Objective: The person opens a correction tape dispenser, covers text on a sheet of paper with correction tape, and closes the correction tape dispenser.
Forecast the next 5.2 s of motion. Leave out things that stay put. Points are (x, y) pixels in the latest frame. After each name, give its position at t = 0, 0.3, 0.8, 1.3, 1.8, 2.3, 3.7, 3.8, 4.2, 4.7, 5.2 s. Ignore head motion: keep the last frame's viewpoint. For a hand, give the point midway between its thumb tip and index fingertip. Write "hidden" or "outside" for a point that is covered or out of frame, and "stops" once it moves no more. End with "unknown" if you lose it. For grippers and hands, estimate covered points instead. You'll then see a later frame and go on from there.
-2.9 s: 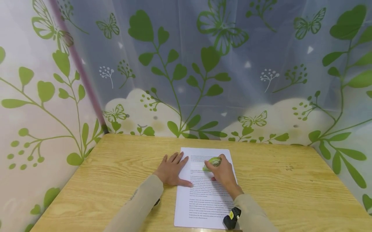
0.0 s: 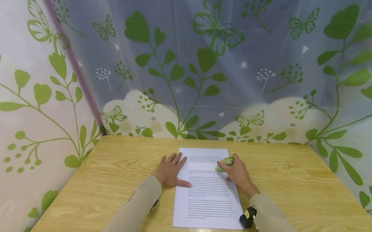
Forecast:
green correction tape dispenser: (226, 164) (227, 164) (229, 164) (231, 164) (233, 164) (235, 164) (241, 164) (241, 164) (238, 164) stops
right hand: (221, 160) (222, 160) (224, 160) (225, 160) (227, 160) (229, 160) (238, 157) (236, 157) (232, 157) stops

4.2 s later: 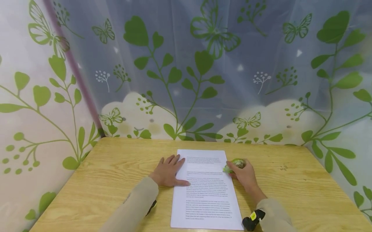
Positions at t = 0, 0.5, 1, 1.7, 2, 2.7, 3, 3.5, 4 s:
green correction tape dispenser: (235, 165) (234, 165) (234, 165) (236, 164) (234, 161) (220, 157) (214, 159) (211, 161) (211, 166)
right hand: (229, 158) (228, 159) (228, 159) (234, 156) (234, 154) (223, 153) (218, 154) (214, 156) (213, 160)

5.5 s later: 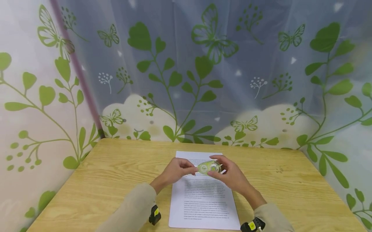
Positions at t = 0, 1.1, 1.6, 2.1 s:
green correction tape dispenser: (209, 168) (213, 164) (230, 159) (240, 167)
left hand: (197, 168) (194, 160) (184, 157) (181, 162)
right hand: (208, 162) (211, 162) (225, 157) (236, 165)

